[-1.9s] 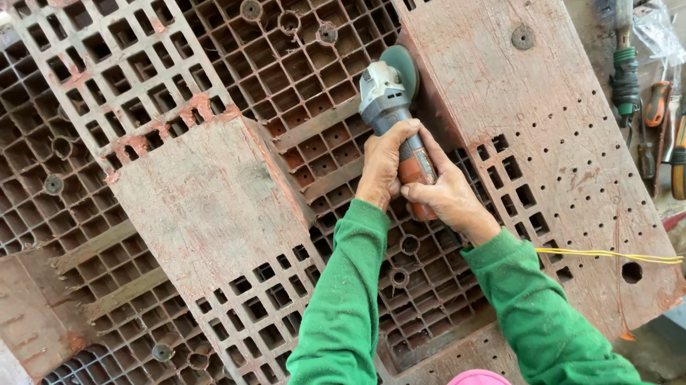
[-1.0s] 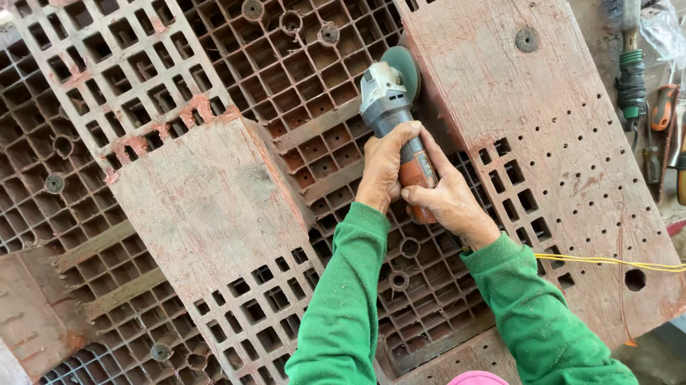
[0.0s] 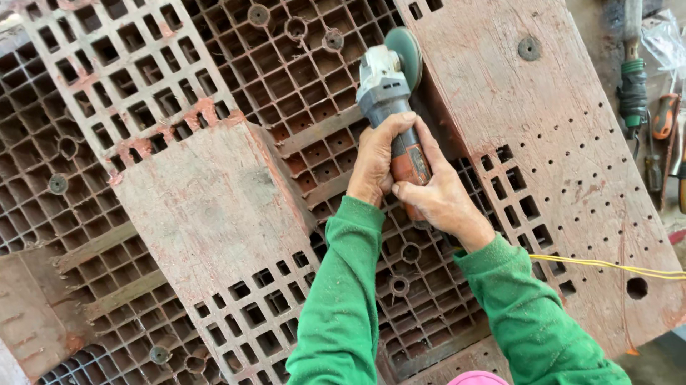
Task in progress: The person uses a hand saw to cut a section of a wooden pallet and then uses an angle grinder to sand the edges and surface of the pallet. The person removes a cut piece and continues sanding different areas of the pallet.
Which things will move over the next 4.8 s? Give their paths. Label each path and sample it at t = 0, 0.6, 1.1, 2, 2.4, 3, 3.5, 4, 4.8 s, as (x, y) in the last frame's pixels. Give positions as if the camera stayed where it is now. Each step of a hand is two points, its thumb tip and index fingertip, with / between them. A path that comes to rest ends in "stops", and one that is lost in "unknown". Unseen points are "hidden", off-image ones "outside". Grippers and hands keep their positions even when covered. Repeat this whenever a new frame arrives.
orange and grey angle grinder: (394, 120) (400, 131) (415, 177) (436, 219) (443, 238) (438, 210) (436, 204) (433, 192) (427, 188)
left hand: (407, 116)/(409, 121) (410, 129)/(413, 133) (425, 175)/(425, 176) (447, 219)/(447, 215) (456, 243)/(456, 239) (451, 209)/(449, 207) (448, 207)/(445, 206) (446, 192)/(444, 189) (443, 189)/(435, 188)
right hand: (400, 190)/(418, 119) (399, 202)/(423, 130) (409, 246)/(438, 177) (428, 291)/(457, 220) (436, 311)/(467, 242) (444, 276)/(458, 209) (443, 272)/(455, 206) (442, 259)/(454, 190) (436, 252)/(447, 190)

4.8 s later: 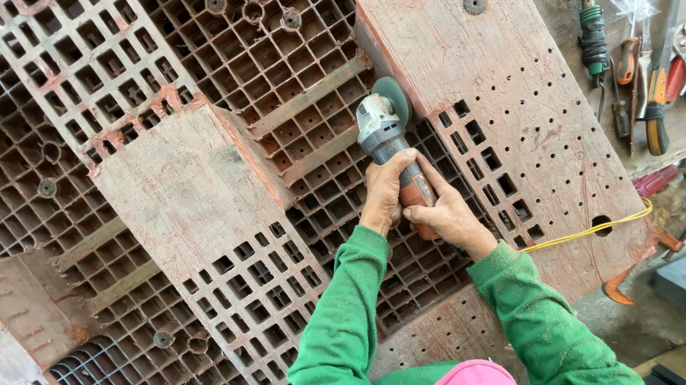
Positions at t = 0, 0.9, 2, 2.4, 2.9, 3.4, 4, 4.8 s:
orange and grey angle grinder: (396, 154) (389, 149) (368, 134) (366, 116) (369, 123) (382, 149) (397, 170) (395, 172)
left hand: (410, 152)/(405, 153) (396, 150)/(402, 151) (380, 138)/(384, 141) (372, 113)/(379, 117) (377, 119)/(383, 123) (391, 146)/(397, 149) (411, 177)/(414, 177) (402, 171)/(411, 168)
right hand: (409, 213)/(417, 155) (391, 217)/(414, 150) (377, 204)/(396, 138) (369, 181)/(389, 116) (370, 185)/(391, 123) (380, 213)/(405, 151) (398, 244)/(420, 175) (401, 241)/(420, 173)

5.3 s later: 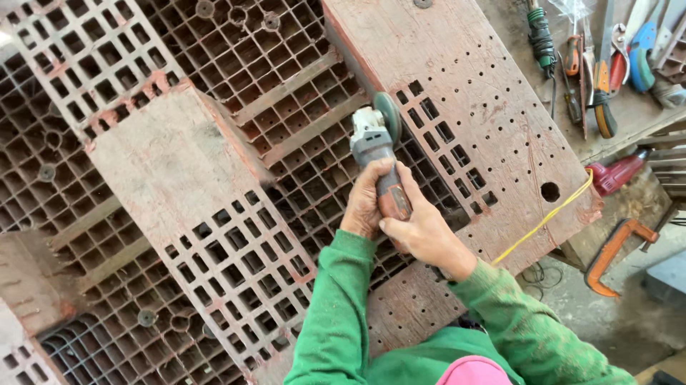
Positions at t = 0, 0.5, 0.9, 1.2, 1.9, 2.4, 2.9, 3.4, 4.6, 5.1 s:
orange and grey angle grinder: (381, 166) (404, 233) (414, 276) (486, 270) (544, 279) (541, 262) (612, 290) (625, 266) (658, 238) (623, 294)
left hand: (386, 163)/(393, 164) (411, 250)/(425, 228) (442, 297)/(437, 262) (526, 278)/(515, 263) (586, 282)/(578, 283) (583, 272)/(572, 274) (660, 297)/(637, 293) (674, 283)/(648, 286) outside/(680, 232) outside/(666, 296)
right hand: (386, 224)/(403, 163) (439, 311)/(427, 231) (482, 349)/(433, 263) (539, 340)/(509, 260) (572, 349)/(552, 289) (572, 340)/(547, 277) (617, 348)/(603, 300) (630, 330)/(613, 290) outside/(641, 248) (651, 358)/(605, 294)

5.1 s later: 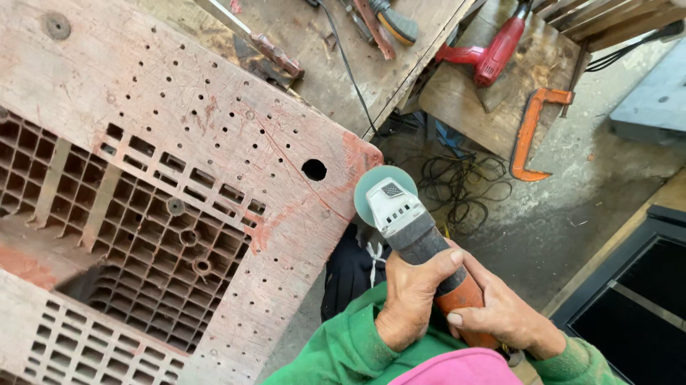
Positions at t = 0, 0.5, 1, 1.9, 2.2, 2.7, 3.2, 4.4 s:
orange and grey angle grinder: (422, 248) (418, 234) (438, 245) (402, 241) (380, 265) (416, 223) (452, 168) (410, 109)
left hand: (455, 249)/(451, 242) (450, 249)/(437, 234) (461, 251)/(462, 244) (426, 245)/(416, 240) (406, 268)/(395, 266) (443, 222)/(433, 220) (469, 151)/(464, 152) (411, 91)/(416, 96)
right hand: (452, 310)/(438, 236) (435, 303)/(427, 244) (455, 306)/(424, 268) (401, 287)/(381, 271) (380, 308)/(361, 282) (422, 270)/(398, 250) (487, 202)/(455, 199) (442, 127)/(413, 127)

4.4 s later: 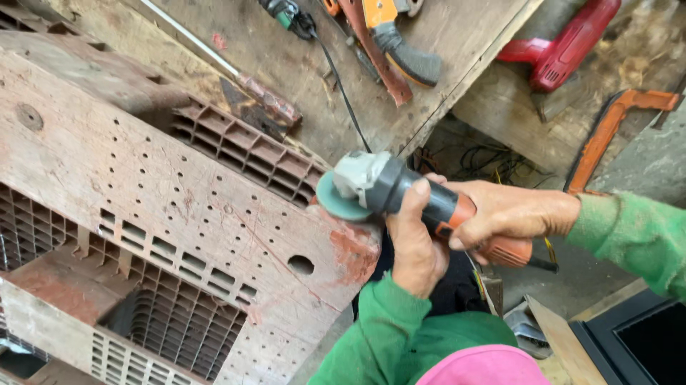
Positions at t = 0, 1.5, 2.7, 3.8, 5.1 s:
orange and grey angle grinder: (418, 201) (427, 212) (479, 240) (465, 282) (399, 333)
left hand: (418, 184)/(429, 177) (429, 200)/(438, 189) (488, 229)/(488, 218) (490, 286)/(488, 271) (420, 363)/(410, 350)
right hand: (451, 242)/(423, 213) (462, 264)/(427, 228) (526, 293)/(487, 257) (496, 351)/(465, 298) (401, 375)/(383, 357)

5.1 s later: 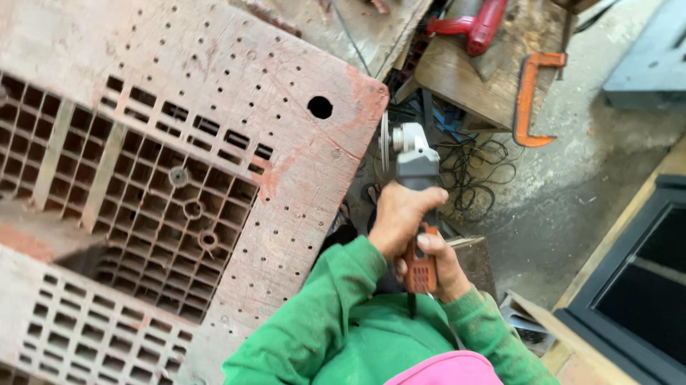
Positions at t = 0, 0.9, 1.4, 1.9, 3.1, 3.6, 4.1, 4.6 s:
orange and grey angle grinder: (415, 192) (342, 277) outside outside outside (213, 362) outside (241, 342)
left hand: (442, 195)/(428, 206) (345, 313)/(338, 284) outside outside outside outside/(190, 363) outside (202, 381)/(220, 340)
right hand: (423, 241)/(399, 245) (403, 314)/(382, 274) outside/(277, 373) outside/(201, 372) outside/(207, 353) outside/(249, 328) outside/(211, 356) outside/(284, 301)

